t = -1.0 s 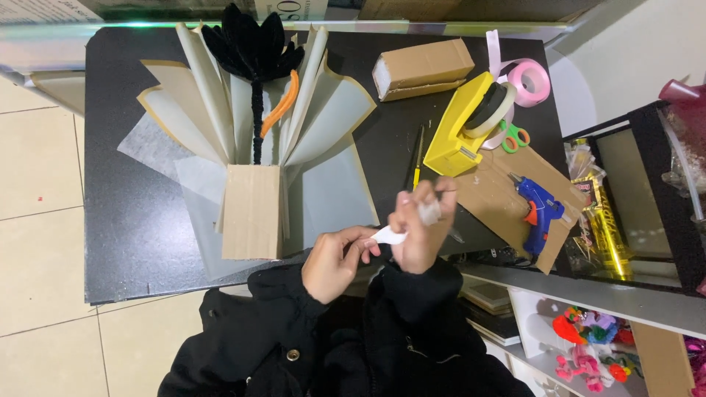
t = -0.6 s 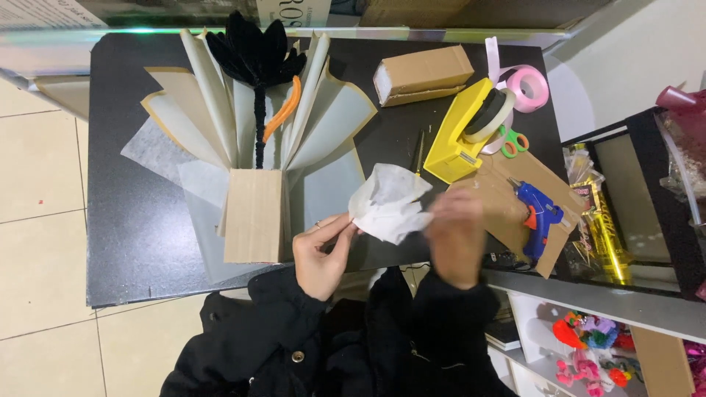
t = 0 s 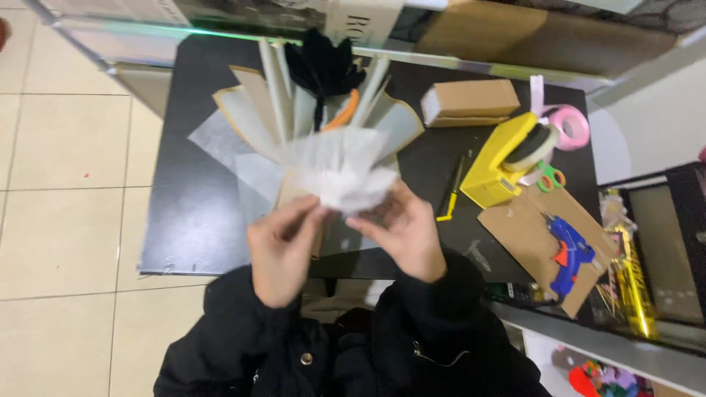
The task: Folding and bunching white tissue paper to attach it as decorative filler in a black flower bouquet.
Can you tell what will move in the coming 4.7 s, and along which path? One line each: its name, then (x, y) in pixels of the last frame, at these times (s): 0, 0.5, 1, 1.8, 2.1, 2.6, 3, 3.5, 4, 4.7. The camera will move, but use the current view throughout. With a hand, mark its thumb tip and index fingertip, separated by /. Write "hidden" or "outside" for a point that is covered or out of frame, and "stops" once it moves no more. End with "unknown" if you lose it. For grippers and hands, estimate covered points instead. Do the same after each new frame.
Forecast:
white tissue paper: (340, 171) (313, 159) (318, 170) (293, 148) (306, 138) (327, 144) (306, 149) (306, 144) (310, 142) (309, 139)
left hand: (329, 209)/(331, 201) (309, 185)/(321, 192) (302, 190)/(311, 204) (291, 177)/(297, 187) (302, 169)/(303, 176) (303, 170)/(307, 177) (296, 177)/(288, 184) (306, 203)/(302, 172) (309, 199)/(307, 166) (314, 201)/(311, 161)
right hand: (351, 231)/(367, 192) (308, 207)/(310, 177) (297, 203)/(317, 172) (323, 192)/(335, 148) (317, 196)/(334, 136) (312, 168)/(334, 140) (304, 172)/(321, 141) (306, 169)/(333, 133) (335, 188)/(321, 178) (329, 199)/(328, 172)

